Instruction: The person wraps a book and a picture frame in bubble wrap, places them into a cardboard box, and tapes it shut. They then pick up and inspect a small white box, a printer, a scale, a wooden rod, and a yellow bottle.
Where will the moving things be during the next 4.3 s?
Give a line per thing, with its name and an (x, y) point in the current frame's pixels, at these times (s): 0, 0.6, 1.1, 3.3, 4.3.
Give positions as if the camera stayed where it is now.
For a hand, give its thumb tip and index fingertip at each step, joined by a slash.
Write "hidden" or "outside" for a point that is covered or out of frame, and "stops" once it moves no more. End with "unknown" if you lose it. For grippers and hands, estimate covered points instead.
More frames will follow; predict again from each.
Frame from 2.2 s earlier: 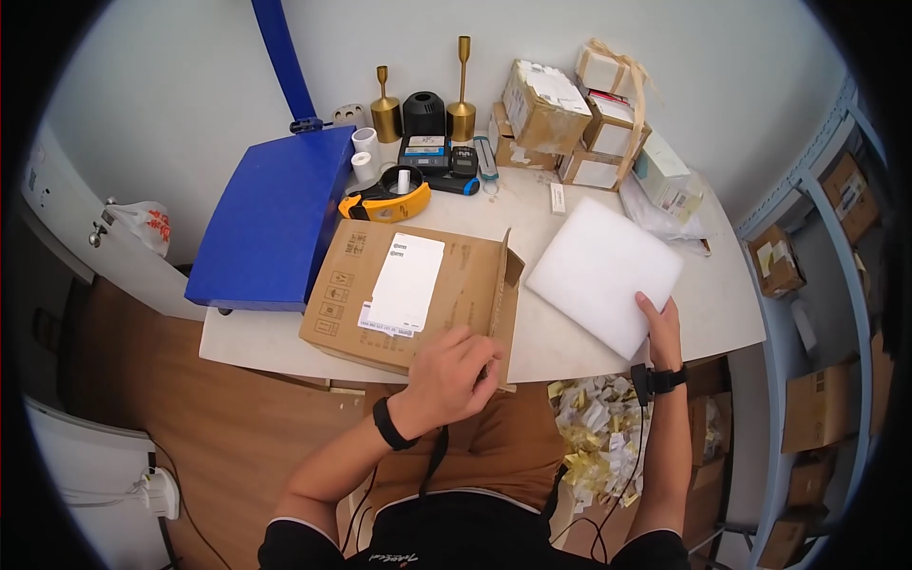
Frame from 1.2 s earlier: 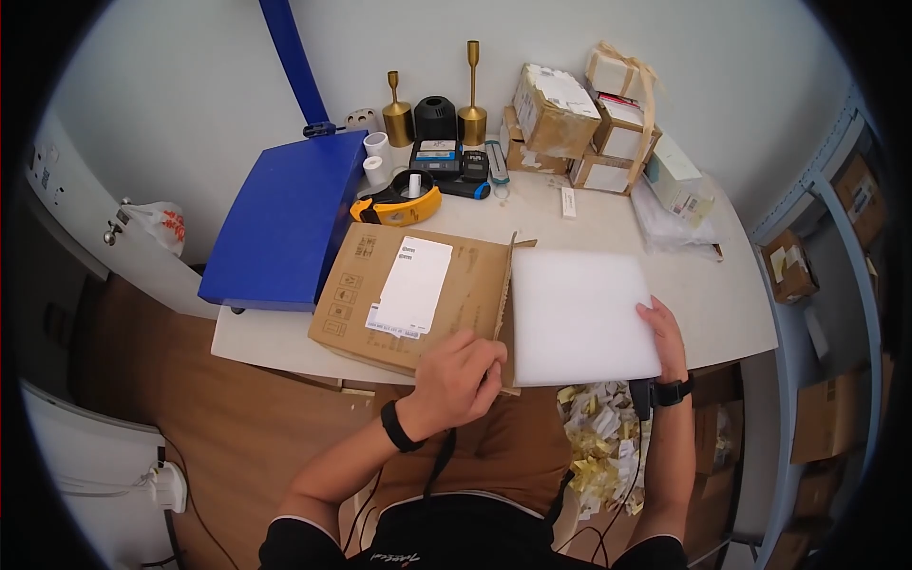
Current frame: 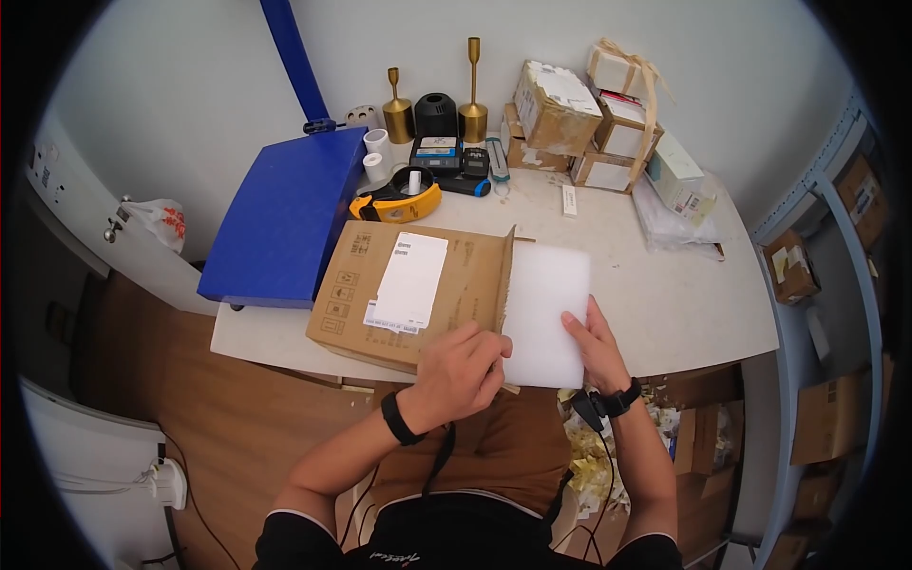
flat brown cardboard box with white label: (418, 295) (421, 301) (423, 300) (456, 296) (452, 294)
left hand: (494, 357)/(500, 355) (479, 369)/(480, 336) (343, 312)/(322, 274) unknown
right hand: (565, 313)/(561, 292) (534, 310)/(528, 299) (546, 303)/(540, 318) (520, 311)/(514, 296) (533, 316)/(522, 304)

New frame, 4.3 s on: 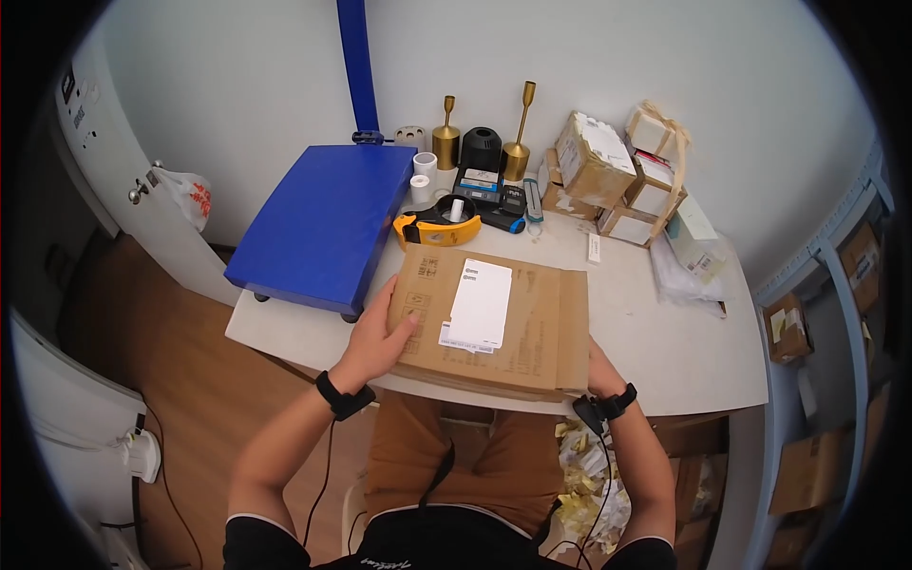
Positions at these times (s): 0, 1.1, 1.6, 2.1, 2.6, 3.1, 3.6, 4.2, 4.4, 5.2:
white foam sheet: hidden hidden (551, 317) (529, 307) (528, 296) hidden hidden hidden hidden hidden
flat brown cardboard box with white label: (487, 321) (530, 334) (554, 345) (530, 325) (528, 332) (522, 330) (523, 333) (517, 351) (516, 351) (542, 349)
left hand: (414, 318)/(399, 279) (523, 351)/(532, 313) (466, 251)/(490, 256) (458, 266)/(472, 237) (451, 285)/(476, 259) (428, 295)/(470, 292) (438, 306)/(465, 300) (444, 324)/(468, 322) (445, 323)/(469, 321) (474, 385)/(464, 247)
right hand: (556, 349)/(546, 337) (623, 345)/(607, 344) (615, 386)/(632, 303) (582, 372)/(603, 315) (631, 348)/(595, 319) (629, 334)/(646, 277) (607, 338)/(599, 277) (533, 388)/(520, 263) (532, 384)/(517, 263) (586, 385)/(572, 263)

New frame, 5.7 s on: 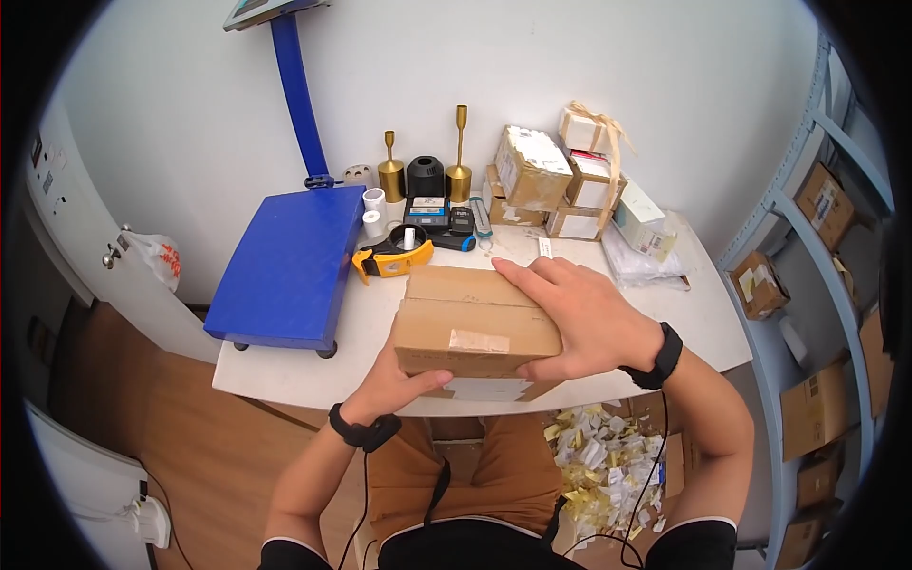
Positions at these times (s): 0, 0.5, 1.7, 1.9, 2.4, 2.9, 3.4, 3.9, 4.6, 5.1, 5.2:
flat brown cardboard box with white label: (479, 335) (550, 294) (775, 400) (750, 398) (773, 376) (778, 357) stops
left hand: (449, 372)/(437, 316) (399, 340)/(407, 330) (408, 364)/(412, 365) (406, 363)/(410, 364) (416, 365)/(419, 363) (421, 367)/(422, 364) (428, 368)/(425, 363) (420, 370)/(420, 368) (355, 496)/(351, 482) (373, 474)/(372, 464) (378, 476)/(377, 467)
right hand: (534, 365)/(506, 263) (616, 325)/(625, 245) (779, 446)/(765, 432) (757, 438)/(739, 430) (778, 383)/(766, 383) (780, 365)/(771, 369) (752, 387)/(745, 390) (547, 502)/(555, 493) (535, 447)/(539, 436) (564, 431)/(564, 418) (567, 433)/(567, 419)

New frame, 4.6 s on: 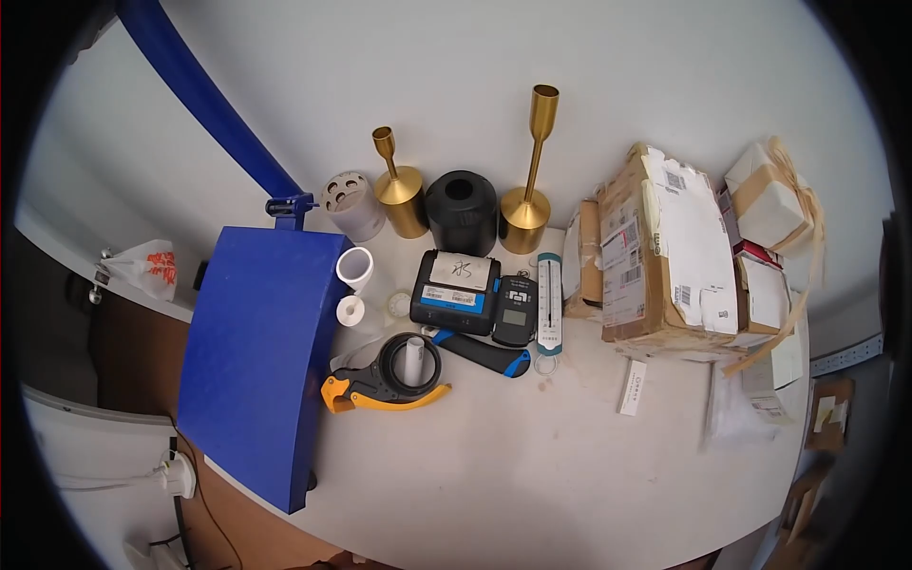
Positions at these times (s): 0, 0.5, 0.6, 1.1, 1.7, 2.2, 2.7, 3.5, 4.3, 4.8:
left hand: (348, 560)/(346, 547) (369, 535)/(370, 523) (375, 534)/(376, 522) (381, 559)/(374, 541) outside (437, 433)/(447, 443) (429, 435)/(437, 440) (477, 562)/(489, 517) outside (488, 511)/(501, 502)
right hand: (540, 532)/(551, 514) (574, 529)/(582, 509) (577, 529)/(584, 510) (580, 548)/(586, 531) outside (570, 445)/(564, 436) (567, 407)/(558, 400) (562, 409)/(555, 402) (560, 413)/(552, 406) (674, 419)/(667, 376)

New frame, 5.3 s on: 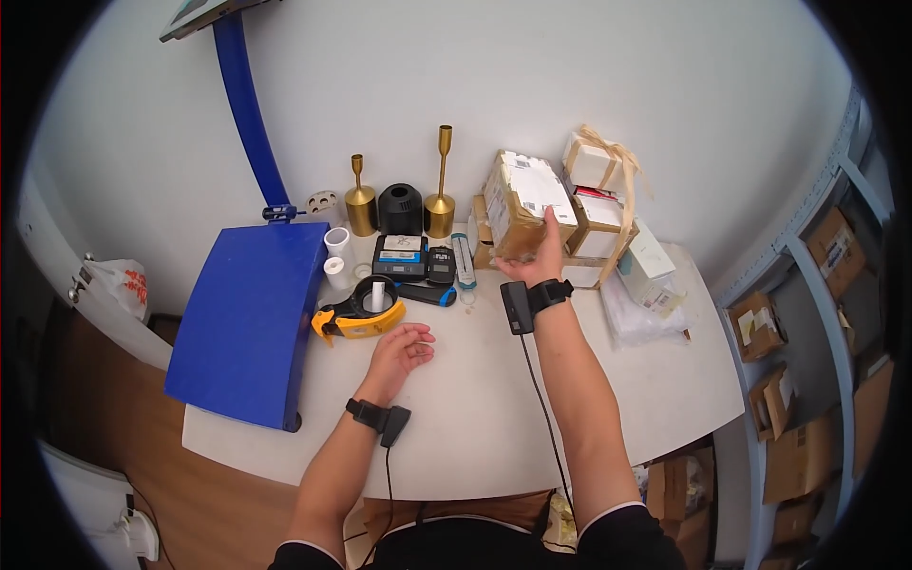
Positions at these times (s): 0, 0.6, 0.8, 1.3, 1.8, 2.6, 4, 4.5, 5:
taped parcel covered in white labels: (529, 205) (522, 212) (506, 250) (487, 341) (489, 338) (495, 351) (488, 334) (474, 344) (471, 349)
left hand: (414, 333)/(426, 329) (414, 334)/(427, 330) (409, 327)/(426, 320) (425, 360)/(412, 306) (433, 385)/(414, 304) (448, 371)/(426, 324) (447, 385)/(415, 303) (435, 355)/(416, 316) (427, 346)/(424, 329)
right hand: (552, 208)/(531, 226) (566, 247)/(535, 249) (565, 283)/(528, 273) (553, 334)/(526, 314) (551, 359)/(537, 309) (549, 343)/(536, 314) (542, 362)/(551, 284) (543, 360)/(531, 305) (536, 352)/(532, 303)

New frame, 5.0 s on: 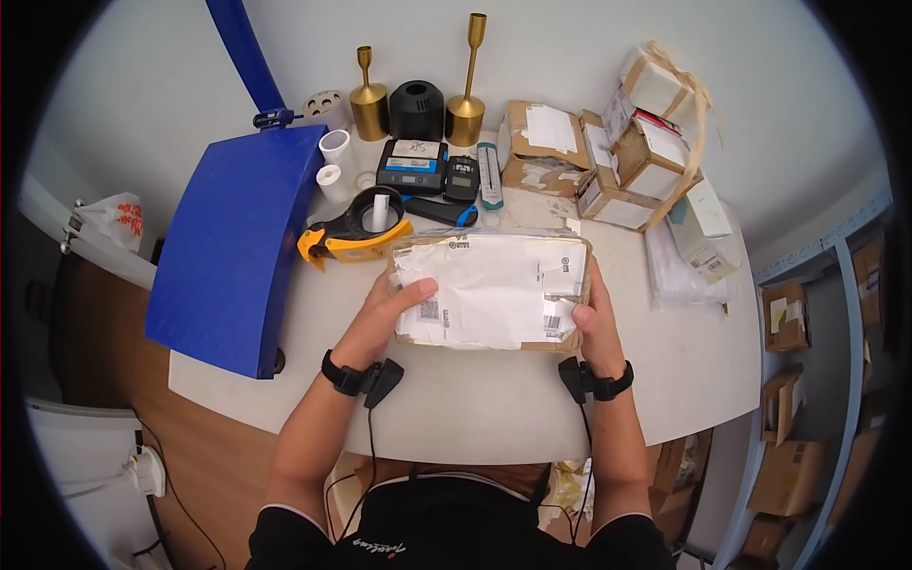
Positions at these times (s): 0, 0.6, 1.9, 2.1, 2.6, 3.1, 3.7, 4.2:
taped parcel covered in white labels: (490, 289) (509, 265) (175, 216) (188, 223) (202, 225) (190, 230) stops
left hand: (432, 284)/(433, 257) (415, 273)/(456, 270) (164, 231)/(125, 181) (179, 228)/(139, 189) (194, 238)/(160, 195) (412, 399)/(406, 343) (357, 328)/(357, 328) (343, 322)/(345, 321)
right hand: (574, 310)/(572, 240) (585, 323)/(584, 245) (506, 314)/(490, 302) (505, 317)/(490, 305) (502, 317)/(488, 304) (508, 313)/(492, 303) stops

